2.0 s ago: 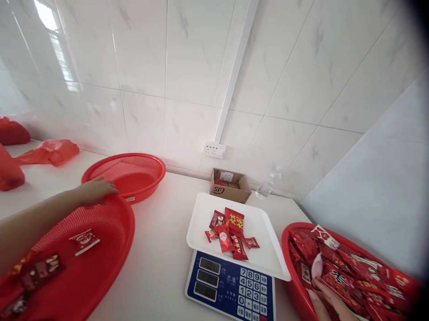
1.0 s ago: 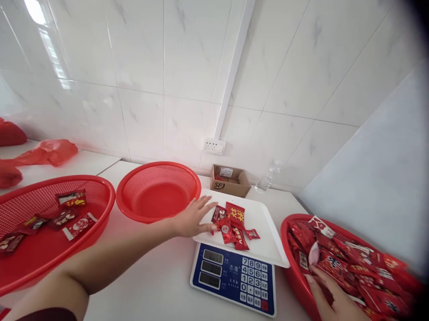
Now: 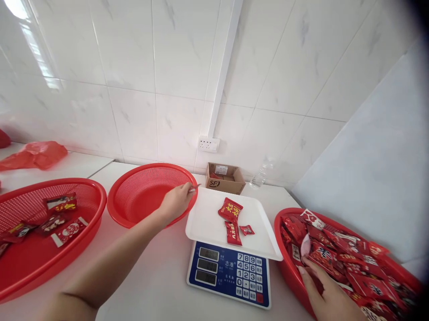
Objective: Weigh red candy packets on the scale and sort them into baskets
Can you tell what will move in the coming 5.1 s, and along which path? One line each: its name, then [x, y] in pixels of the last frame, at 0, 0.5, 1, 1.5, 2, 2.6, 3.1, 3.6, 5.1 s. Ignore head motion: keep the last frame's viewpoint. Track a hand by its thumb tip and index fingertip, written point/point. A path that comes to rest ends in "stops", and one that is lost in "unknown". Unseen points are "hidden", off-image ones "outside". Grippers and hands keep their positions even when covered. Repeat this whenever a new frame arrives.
bunch of small red candy packets: [193, 188] [171, 209] stops
large red packet with yellow lettering: [231, 210] [231, 210] [235, 206] [230, 201] [203, 213] [203, 228] [177, 191] [152, 210] [152, 210]
oblong red packet with white lettering: [233, 233] [233, 233] [233, 233] [233, 233] [235, 230] [232, 214] [181, 188] hidden hidden
tiny red candy packet: [247, 230] [247, 230] [247, 227] [237, 201] hidden hidden hidden hidden hidden
pink candy packet: [306, 246] [306, 246] [306, 246] [306, 246] [306, 246] [306, 246] [306, 246] [305, 243] [226, 207]
left hand: [193, 191]/[193, 191] [229, 233]/[229, 208] [250, 233]/[246, 226] [238, 205]/[235, 205] [224, 230]/[231, 227] [225, 216]/[222, 212] [178, 193]/[178, 191] [191, 213]/[193, 207] [191, 208]/[195, 202]

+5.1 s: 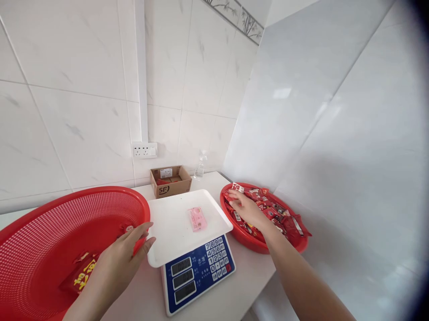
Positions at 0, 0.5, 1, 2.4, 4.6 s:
left hand: [149, 236]/[151, 226] [150, 239]/[153, 225] [151, 241]/[155, 227] [154, 245]/[158, 228] [153, 245]/[160, 230]
right hand: [233, 203]/[229, 193] [250, 218]/[245, 207] [238, 221]/[239, 208] [218, 206]/[219, 206] [258, 203]/[260, 208]

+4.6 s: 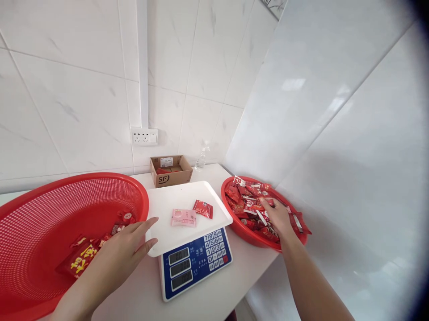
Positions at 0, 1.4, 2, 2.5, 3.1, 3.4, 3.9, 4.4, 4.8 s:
red and white patterned packet: [266, 203] [199, 204] [212, 210] [262, 209] hidden hidden hidden hidden hidden
small red packet with white logo: hidden hidden hidden hidden hidden [254, 204] [207, 202] [187, 202] [185, 200]
left hand: [150, 235]/[158, 220] [153, 243]/[158, 221] [154, 244]/[159, 222] [154, 243]/[160, 221] [154, 244]/[161, 223] stops
right hand: [260, 197]/[262, 203] [198, 193]/[198, 190] [212, 203]/[211, 198] [268, 203]/[263, 201] [247, 218]/[242, 216] [247, 202]/[246, 198] [203, 209]/[201, 204] [192, 218]/[187, 204] [193, 213]/[191, 203]

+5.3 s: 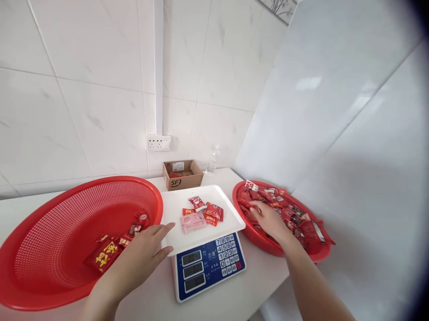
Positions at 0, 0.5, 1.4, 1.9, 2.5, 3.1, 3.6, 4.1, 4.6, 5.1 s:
dark red packet with white label: hidden hidden hidden hidden hidden hidden hidden [264, 209] [271, 201] [267, 204]
right hand: [252, 208]/[247, 204] [265, 224]/[261, 227] [268, 230]/[260, 227] [257, 226]/[253, 224] [257, 226]/[248, 220] [256, 227]/[250, 225] [260, 226]/[255, 228] [272, 215]/[264, 211] [279, 206]/[274, 203] [276, 206]/[273, 202]

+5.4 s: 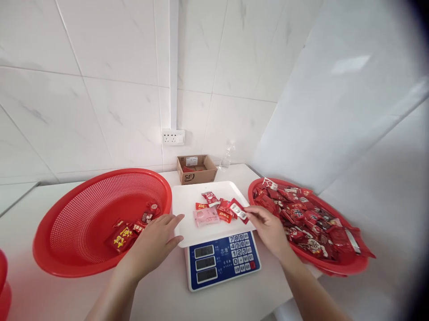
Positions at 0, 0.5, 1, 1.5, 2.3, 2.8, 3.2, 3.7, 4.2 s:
wide red candy packet: [227, 207] [228, 208] [228, 210] [233, 204] [220, 198] [213, 194] [226, 198] [261, 199] hidden
dark red packet with white label: [238, 211] [220, 216] stops
right hand: [248, 213]/[245, 211] [233, 212]/[228, 202] [230, 217]/[226, 203] [235, 208]/[235, 196] [223, 201]/[223, 190] [217, 198]/[214, 186] [229, 202]/[229, 191] [262, 203]/[264, 192] [211, 226]/[208, 210]

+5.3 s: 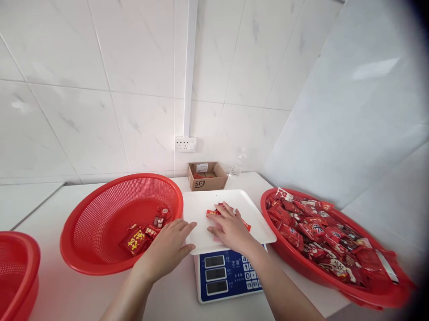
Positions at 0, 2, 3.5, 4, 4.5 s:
red plastic basket: [16, 272] [16, 272] [16, 272] outside [103, 200]
red plastic basket: [122, 222] [122, 222] [132, 225] [96, 316] outside
left hand: [192, 244]/[197, 225] outside/[234, 303] [116, 256]/[107, 275] [43, 271]/[33, 250] [52, 245]/[86, 227]
right hand: [208, 227]/[206, 216] [286, 241]/[278, 232] unknown

